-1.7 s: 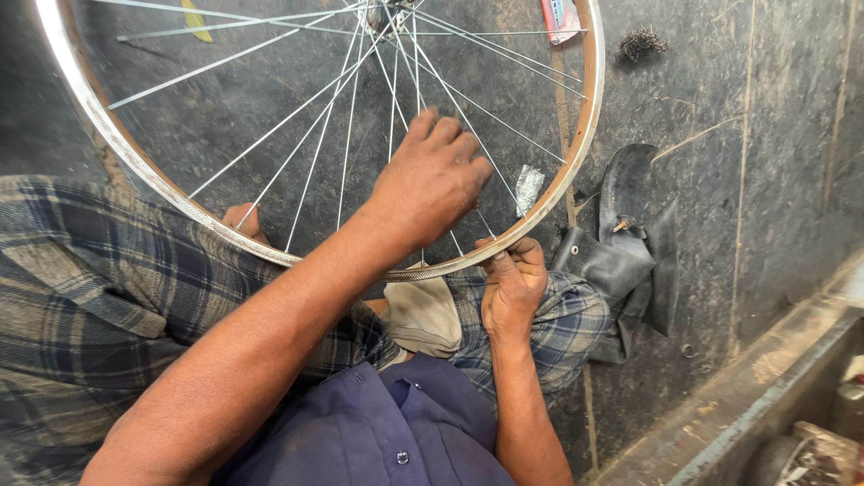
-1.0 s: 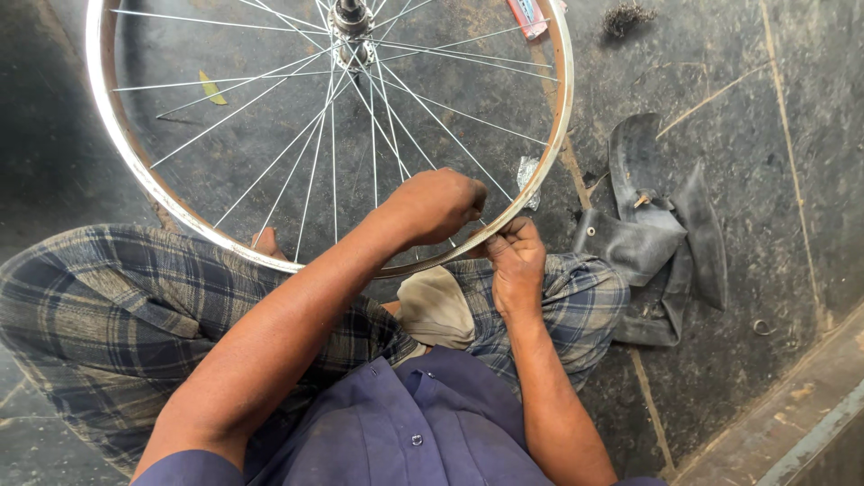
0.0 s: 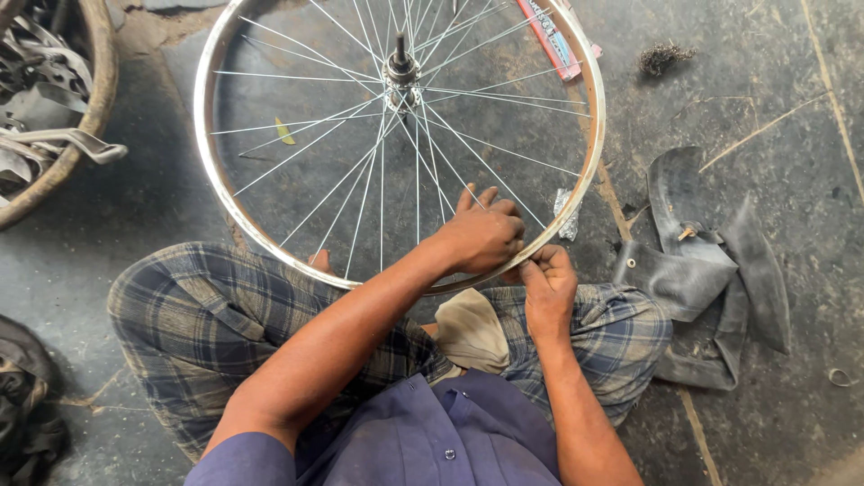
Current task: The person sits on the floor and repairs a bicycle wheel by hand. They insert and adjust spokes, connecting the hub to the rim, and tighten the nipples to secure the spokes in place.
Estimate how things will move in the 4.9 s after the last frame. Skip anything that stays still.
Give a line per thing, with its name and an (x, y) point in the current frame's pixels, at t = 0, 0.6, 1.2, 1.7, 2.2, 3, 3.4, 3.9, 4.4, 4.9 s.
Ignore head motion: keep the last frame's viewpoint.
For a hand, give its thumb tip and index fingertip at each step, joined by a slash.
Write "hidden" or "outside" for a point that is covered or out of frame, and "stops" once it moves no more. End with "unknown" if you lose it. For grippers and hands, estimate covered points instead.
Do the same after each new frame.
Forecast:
left hand: (520, 246)/(515, 241) (520, 248)/(513, 244) (521, 247)/(515, 240) (522, 248)/(517, 241) (520, 246)/(515, 240) (518, 248)/(514, 242) (518, 252)/(515, 246) (516, 246)/(507, 241) (510, 248)/(513, 240) (489, 267)/(488, 261)
right hand: (524, 257)/(526, 254) (524, 260)/(524, 257) (524, 262)/(525, 258) (524, 262)/(525, 258) (525, 263)/(526, 257) (525, 264)/(524, 260) (526, 268)/(527, 266) (520, 262)/(522, 258) (520, 260)/(522, 259) (538, 254)/(544, 242)

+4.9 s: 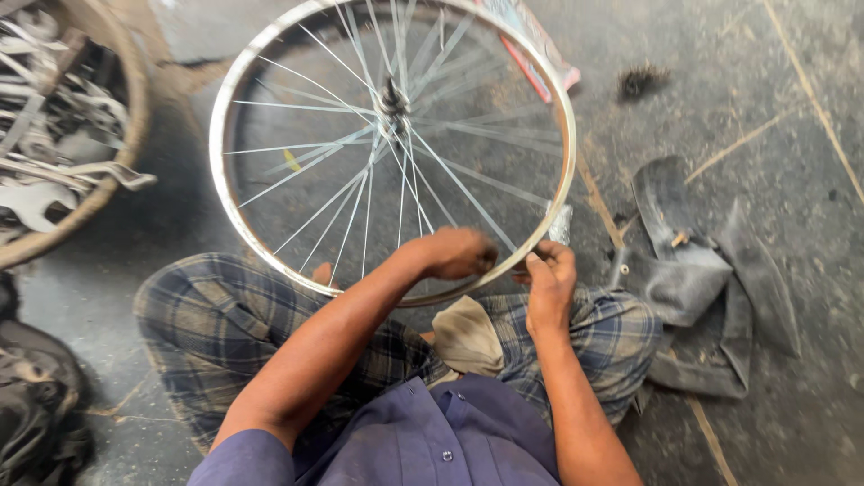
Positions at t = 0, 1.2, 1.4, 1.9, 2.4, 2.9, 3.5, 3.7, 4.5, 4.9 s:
spoked bicycle wheel: (393, 132) (401, 147) (399, 145) (400, 145) (401, 144) (399, 149) (395, 141) (393, 139) (390, 148) (383, 147)
left hand: (485, 271)/(485, 267) (428, 126)/(426, 113) (426, 125)/(429, 109) (434, 130)/(433, 117) (447, 138)/(442, 120) (453, 123)/(448, 132) (460, 172)/(461, 180) (460, 192)/(435, 167) (475, 270)/(463, 265) (474, 272)/(463, 266)
right hand: (531, 257)/(537, 245) (542, 242)/(542, 228) (541, 242)/(543, 227) (541, 241)/(540, 226) (541, 238)/(537, 225) (539, 240)/(536, 228) (550, 233)/(536, 228) (547, 229)/(533, 223) (606, 205)/(611, 195) (564, 222)/(581, 215)

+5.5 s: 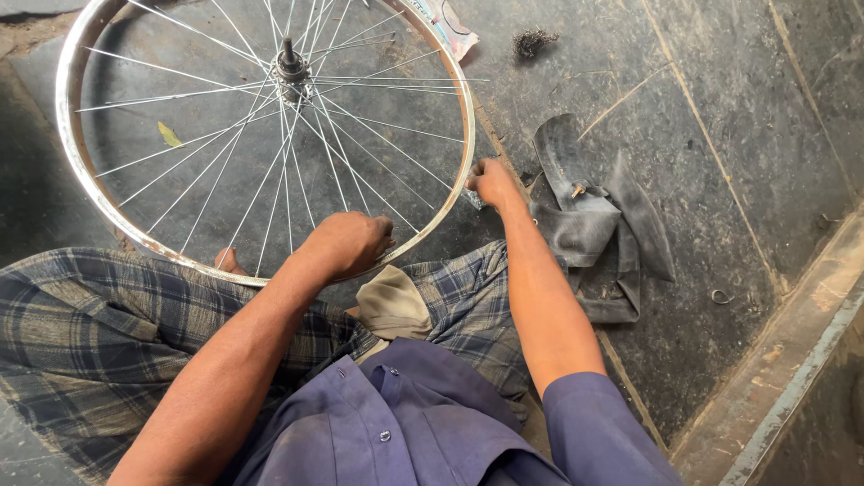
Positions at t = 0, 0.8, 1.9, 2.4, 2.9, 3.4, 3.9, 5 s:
spoked bicycle wheel: (273, 111) (287, 108) (263, 159) (272, 168) (285, 167) (279, 166) (284, 161) (268, 111)
left hand: (391, 241)/(377, 237) (387, 245)/(385, 241) (380, 233)/(374, 220) (363, 216)/(369, 211) (365, 218)/(365, 214) (365, 216)/(363, 212) (370, 224)/(364, 215) (390, 253)/(396, 240)
right hand: (467, 184)/(473, 179) (463, 166)/(461, 153) (511, 138)/(514, 127) (402, 274)/(401, 265) (390, 251)/(394, 248) (377, 242)/(382, 237) (380, 242)/(387, 233) (403, 256)/(409, 249)

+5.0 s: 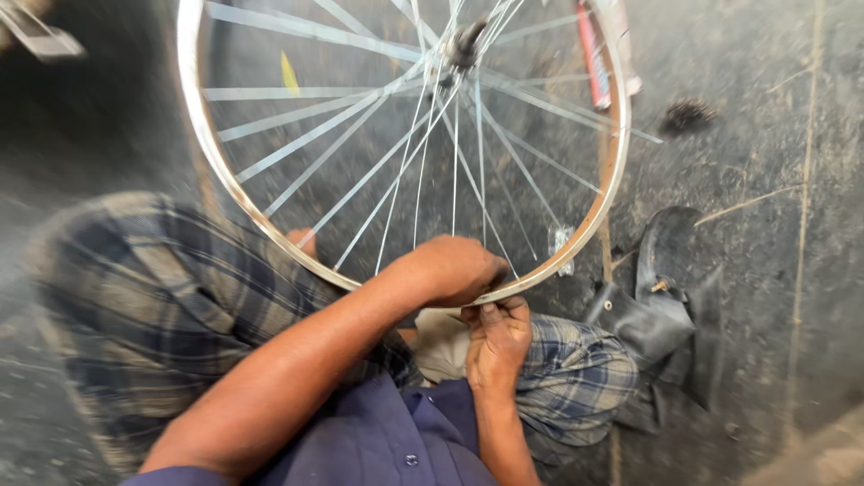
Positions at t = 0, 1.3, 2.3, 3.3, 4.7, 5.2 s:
spoked bicycle wheel: (412, 115) (481, 156) (466, 142) (462, 148) (466, 173) (469, 178)
left hand: (481, 296)/(488, 283) (522, 303)/(527, 287) (494, 282)/(507, 270) (491, 290)/(505, 274) (499, 303)/(506, 286) (511, 334)/(508, 315)
right hand: (487, 301)/(494, 295) (514, 310)/(516, 309) (489, 282)/(497, 281) (489, 296)/(497, 292) (499, 316)/(497, 311) (504, 324)/(497, 316)

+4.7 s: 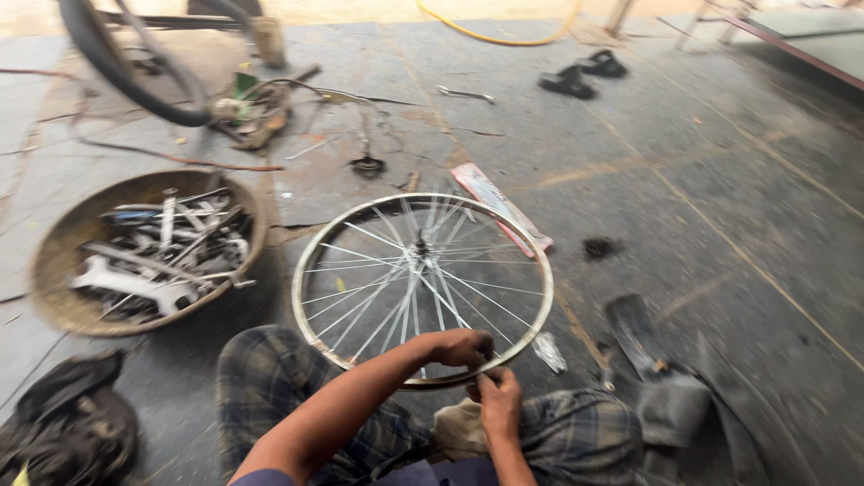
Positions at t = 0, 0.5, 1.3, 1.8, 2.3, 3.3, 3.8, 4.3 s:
spoked bicycle wheel: (423, 278) (416, 274) (411, 254) (407, 262) (407, 264) (406, 258) (390, 273) (381, 293)
small metal spoke nipple: hidden hidden hidden hidden hidden hidden (561, 307) (503, 357)
left hand: (480, 364)/(486, 355) (478, 369)/(479, 362) (472, 365)/(460, 357) (467, 367)/(459, 367) (471, 367)/(457, 365) (472, 344)/(456, 343) (450, 326)/(446, 323) (449, 319)/(450, 323)
right hand: (480, 371)/(480, 371) (484, 375)/(480, 373) (533, 346)/(537, 356) (558, 326)/(564, 327) (562, 347)/(570, 347) (539, 331)/(545, 328) (564, 310)/(565, 303) (505, 359)/(505, 352)

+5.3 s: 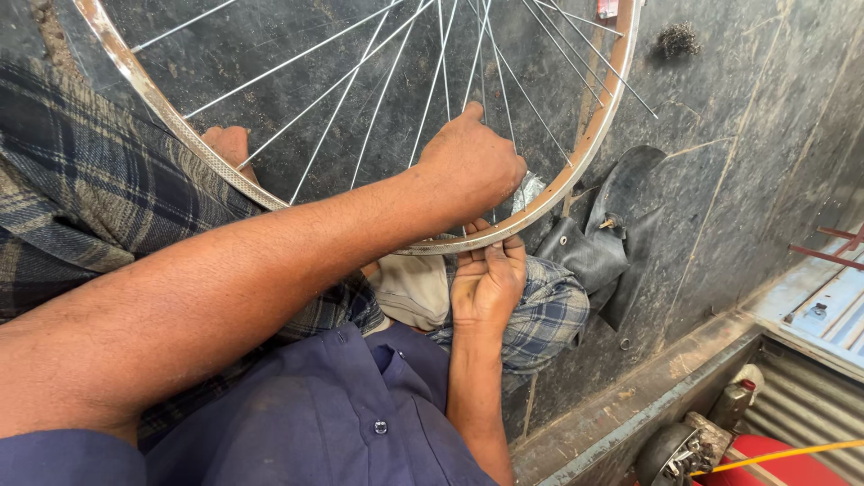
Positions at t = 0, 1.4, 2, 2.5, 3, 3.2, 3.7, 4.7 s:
spoked bicycle wheel: (378, 81) (396, 16) (460, 37) (478, 57) (477, 56) (481, 66) (478, 64) (476, 59)
left hand: (488, 186)/(485, 185) (504, 197)/(502, 191) (506, 247)/(503, 232) (513, 243)/(502, 228) (511, 245)/(502, 229) (513, 250)/(506, 230) (511, 250)/(500, 235) (508, 245)/(496, 231)
right hand: (496, 239)/(501, 228) (496, 243)/(508, 236) (510, 248)/(513, 247) (518, 261)/(522, 256) (517, 262)/(519, 255) (526, 269)/(527, 263) (517, 266)/(521, 261) (514, 261)/(516, 259)

